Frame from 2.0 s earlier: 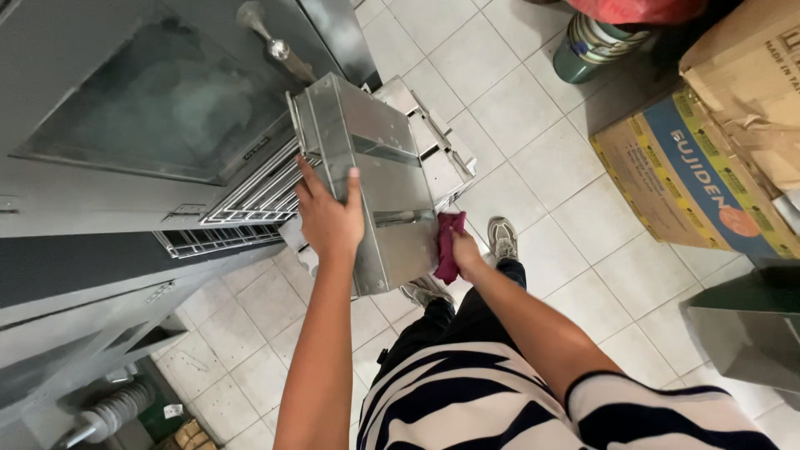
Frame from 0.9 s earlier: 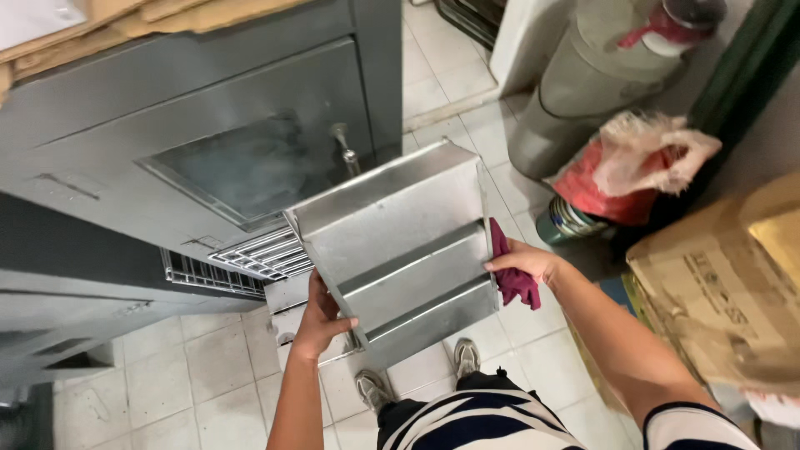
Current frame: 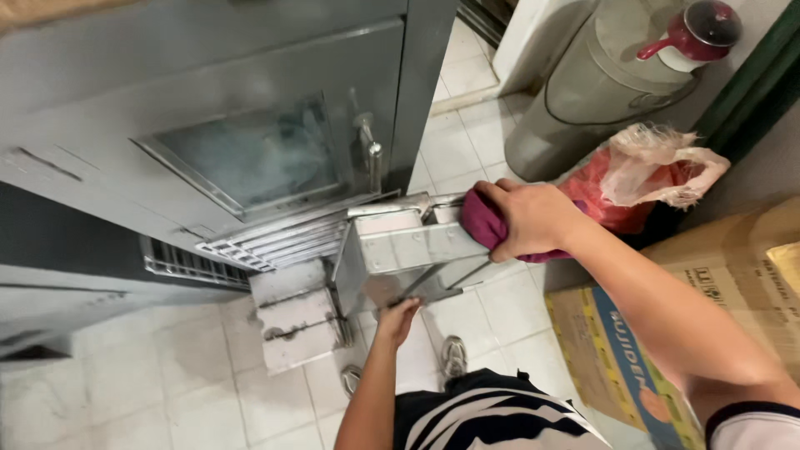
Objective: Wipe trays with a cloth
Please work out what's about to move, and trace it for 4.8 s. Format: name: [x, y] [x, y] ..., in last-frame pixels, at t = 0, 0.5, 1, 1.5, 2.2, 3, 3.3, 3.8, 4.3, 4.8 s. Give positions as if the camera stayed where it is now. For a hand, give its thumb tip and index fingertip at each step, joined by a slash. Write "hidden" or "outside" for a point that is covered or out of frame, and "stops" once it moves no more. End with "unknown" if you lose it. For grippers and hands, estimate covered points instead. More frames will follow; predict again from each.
magenta cloth: [488, 221] [455, 224] [466, 222] [497, 198] [408, 251] [480, 176] [494, 182] [411, 233] [477, 192] [510, 190]
metal three-loaf baking tray: [419, 250] [430, 244] [439, 245] [452, 240] [464, 233] [452, 233] [450, 236] [459, 222] [442, 227] [436, 235]
left hand: [424, 296]/[414, 287] [428, 329]/[428, 320] [411, 306]/[387, 239] [416, 301]/[377, 235] [418, 300]/[368, 232] [417, 305]/[361, 239] [417, 304]/[362, 237] [407, 295]/[344, 239] [401, 297]/[359, 238] [397, 299]/[363, 241]
right hand: [498, 268]/[479, 191] [485, 260]/[452, 200] [491, 261]/[464, 203] [483, 225]/[500, 205] [405, 282]/[395, 266] [490, 213]/[485, 189] [499, 210]/[487, 184] [394, 274]/[376, 254] [470, 224]/[469, 205] [505, 227]/[507, 203]

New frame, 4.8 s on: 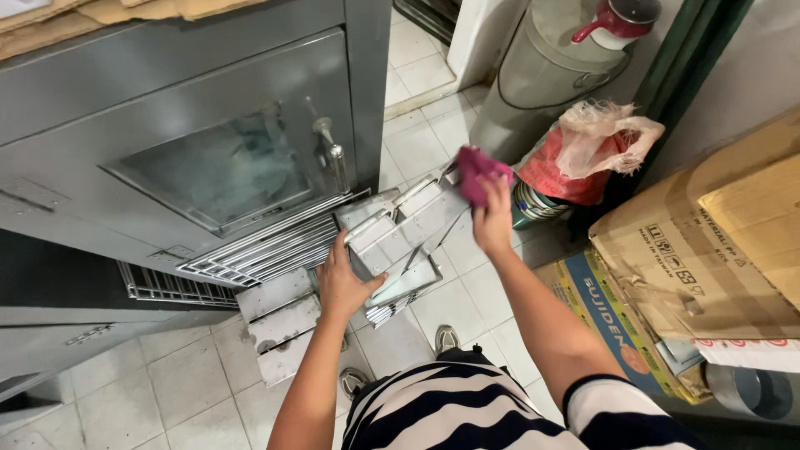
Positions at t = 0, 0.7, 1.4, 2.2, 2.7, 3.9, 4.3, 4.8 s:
magenta cloth: [478, 174] [460, 217] [447, 252] [408, 264] [471, 179] [414, 204] [380, 220] [476, 158]
metal three-loaf baking tray: [415, 222] [425, 210] [420, 214] [423, 210] [418, 214] [430, 204] [426, 199] [417, 217]
right hand: [477, 208]/[476, 185] [461, 226]/[461, 222] [448, 245]/[443, 237] [412, 266]/[416, 257] [477, 196]/[479, 174] [408, 233]/[402, 217] [399, 255]/[379, 238] [481, 175]/[477, 151]

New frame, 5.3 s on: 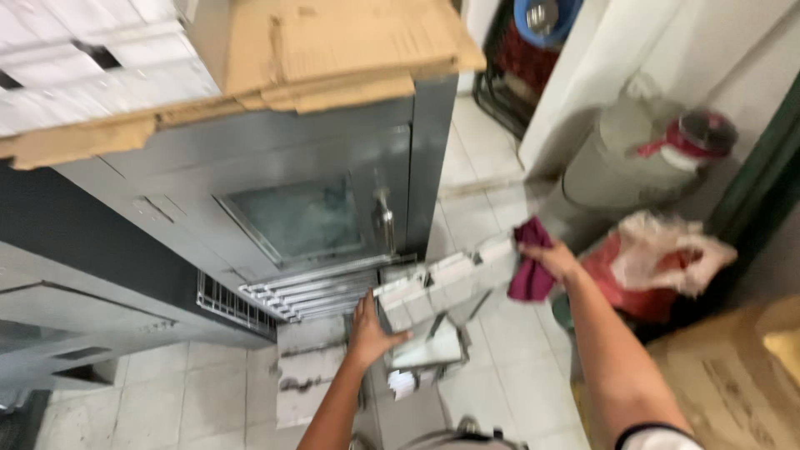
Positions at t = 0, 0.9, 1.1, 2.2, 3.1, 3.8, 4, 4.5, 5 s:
magenta cloth: [531, 260] [546, 280] [550, 288] [556, 344] [547, 348] [545, 356] [545, 355] [537, 363] [545, 369]
metal three-loaf baking tray: [450, 285] [461, 299] [464, 308] [469, 343] [472, 336] [464, 341] [463, 336] [460, 340] [462, 348]
left hand: [413, 343]/[370, 296] [419, 352]/[372, 316] [420, 362]/[374, 325] [426, 406]/[385, 366] [498, 368]/[465, 334] [456, 401]/[447, 347] [476, 395]/[454, 336] [478, 398]/[459, 346] [447, 377]/[456, 358]
right hand: [515, 254]/[523, 251] [532, 275]/[525, 257] [537, 285]/[528, 264] [544, 321]/[545, 309] [538, 317]/[543, 313] [543, 321]/[547, 323] [542, 322]/[549, 326] [535, 326]/[541, 330] [548, 338]/[549, 333]

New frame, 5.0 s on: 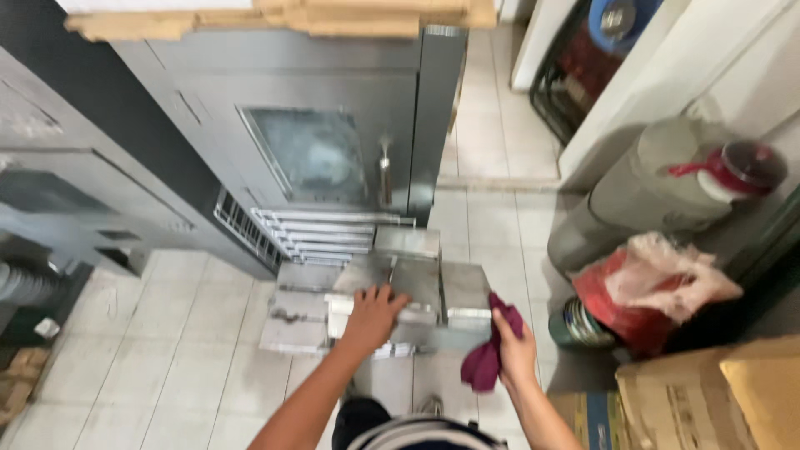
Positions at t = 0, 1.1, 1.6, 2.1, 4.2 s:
magenta cloth: [489, 347] [630, 56] outside outside hidden
metal three-loaf baking tray: [415, 306] outside outside outside outside
left hand: [392, 326]/[405, 312] outside outside outside unknown
right hand: [498, 319]/[503, 318] outside outside outside [511, 296]/[527, 280]

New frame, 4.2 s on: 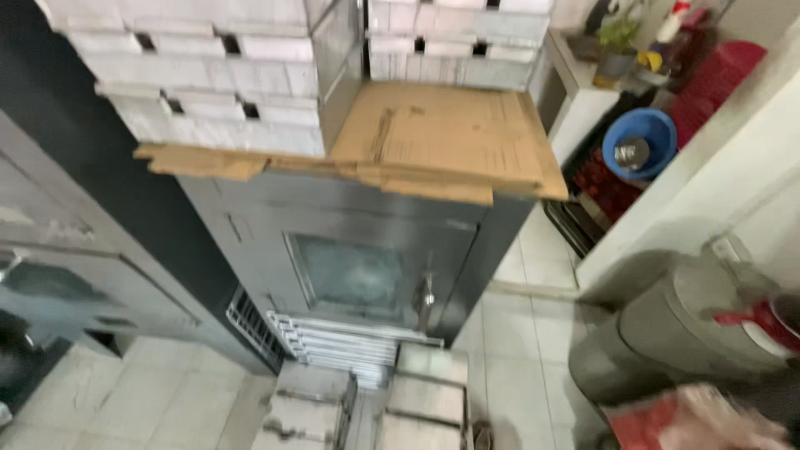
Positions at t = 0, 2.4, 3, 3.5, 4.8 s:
metal three-loaf baking tray: [304, 419] [310, 427] [308, 413] [306, 412] [371, 414]
right hand: [551, 439]/[567, 416] outside outside outside outside

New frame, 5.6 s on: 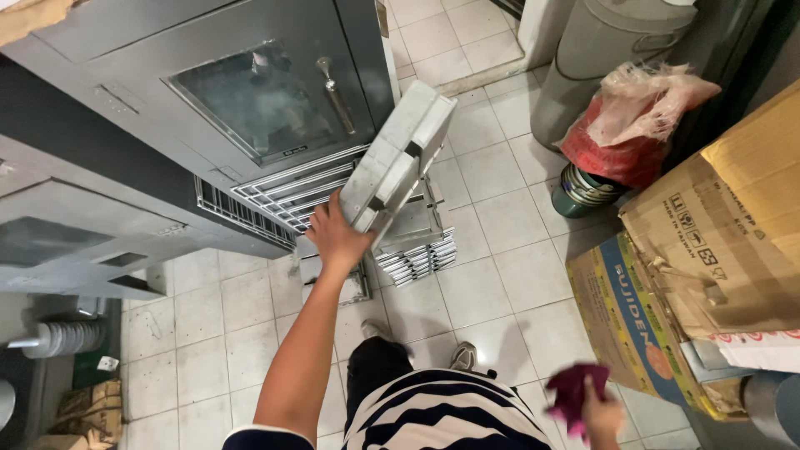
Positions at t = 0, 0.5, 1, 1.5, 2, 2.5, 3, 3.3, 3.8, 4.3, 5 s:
magenta cloth: [574, 392] [514, 240] [418, 180] [387, 144] [398, 93] [400, 124] [383, 154] [389, 125] [443, 11] [418, 109] [352, 153]
metal three-loaf baking tray: [398, 162] [382, 166] [369, 162] [364, 167] [371, 160] [373, 166] [368, 170] [360, 165] [362, 157] [363, 156] [369, 150]
left hand: [377, 239]/[339, 197] [369, 222]/[337, 185] [364, 206]/[335, 181] [362, 209]/[334, 182] [365, 203]/[330, 184] [370, 204]/[335, 184] [365, 203]/[330, 187] [357, 205]/[324, 187] [353, 203]/[324, 182] [352, 203]/[322, 180] [345, 221]/[315, 181]
right hand: [587, 376]/[592, 393] [550, 237]/[548, 230] [428, 179]/[428, 178] [392, 139]/[397, 137] [414, 119]/[404, 114] [407, 115]/[400, 109] [389, 193]/[373, 181] [412, 129]/[411, 128] [428, 68]/[444, 35] [426, 112]/[427, 108] [346, 197]/[343, 188]

